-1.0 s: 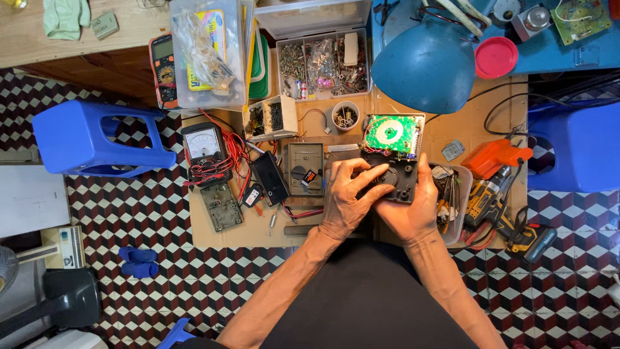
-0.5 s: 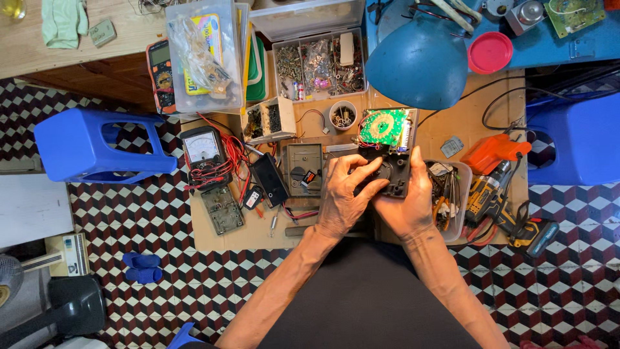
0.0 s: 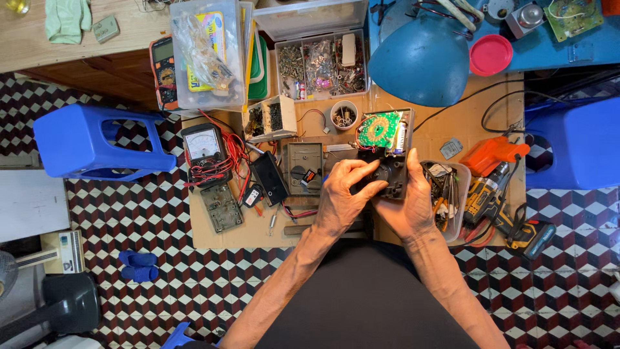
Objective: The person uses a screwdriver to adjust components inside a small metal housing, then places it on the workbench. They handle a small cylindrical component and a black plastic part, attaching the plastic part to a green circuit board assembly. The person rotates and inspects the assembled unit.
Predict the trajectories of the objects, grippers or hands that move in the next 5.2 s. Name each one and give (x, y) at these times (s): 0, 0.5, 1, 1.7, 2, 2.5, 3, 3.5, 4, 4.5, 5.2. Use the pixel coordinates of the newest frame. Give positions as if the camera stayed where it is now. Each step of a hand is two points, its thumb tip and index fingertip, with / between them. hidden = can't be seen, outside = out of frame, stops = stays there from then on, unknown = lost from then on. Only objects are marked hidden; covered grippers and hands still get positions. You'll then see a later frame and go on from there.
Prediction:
opened black analog multimeter with green circuit board: (383, 154) (389, 157) (383, 150) (382, 151) (377, 149) (375, 148) (371, 149) (379, 148) (385, 157) (364, 167) (373, 157)
left hand: (383, 186)/(376, 162) (394, 191)/(383, 165) (387, 181)/(379, 159) (365, 194)/(381, 177) (364, 200)/(376, 177) (361, 188)/(375, 175) (345, 161)/(371, 155) (347, 169)/(373, 170) (372, 179)/(373, 173) (367, 196)/(363, 177) (377, 188)/(371, 166)
right hand: (417, 150)/(385, 145) (426, 154)/(393, 148) (418, 146)/(383, 141) (364, 166)/(408, 133) (352, 170)/(405, 134) (348, 172)/(404, 133) (350, 174)/(400, 134) (355, 173)/(404, 135) (409, 155)/(382, 153) (394, 164)/(369, 158) (403, 157)/(377, 151)

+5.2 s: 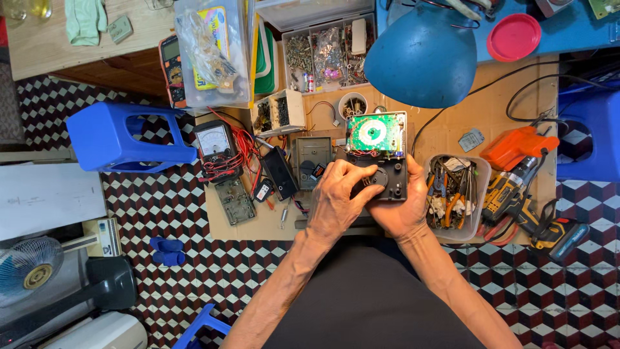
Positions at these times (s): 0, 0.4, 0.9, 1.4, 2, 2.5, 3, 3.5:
opened black analog multimeter with green circuit board: (377, 156) (382, 156) (389, 153) (389, 150) (385, 150) (387, 148) (388, 150) (387, 155)
left hand: (380, 189)/(374, 166) (387, 186)/(373, 168) (397, 181)/(376, 166) (387, 174)/(374, 156) (388, 177)/(374, 158) (391, 176)/(376, 156) (391, 180)/(377, 158) (391, 189)/(382, 166)
right hand: (411, 154)/(383, 149) (416, 155)/(392, 148) (424, 155)/(397, 146) (418, 151)/(389, 143) (419, 152)/(394, 144) (420, 151)/(394, 143) (421, 151)/(396, 144) (424, 154)/(393, 146)

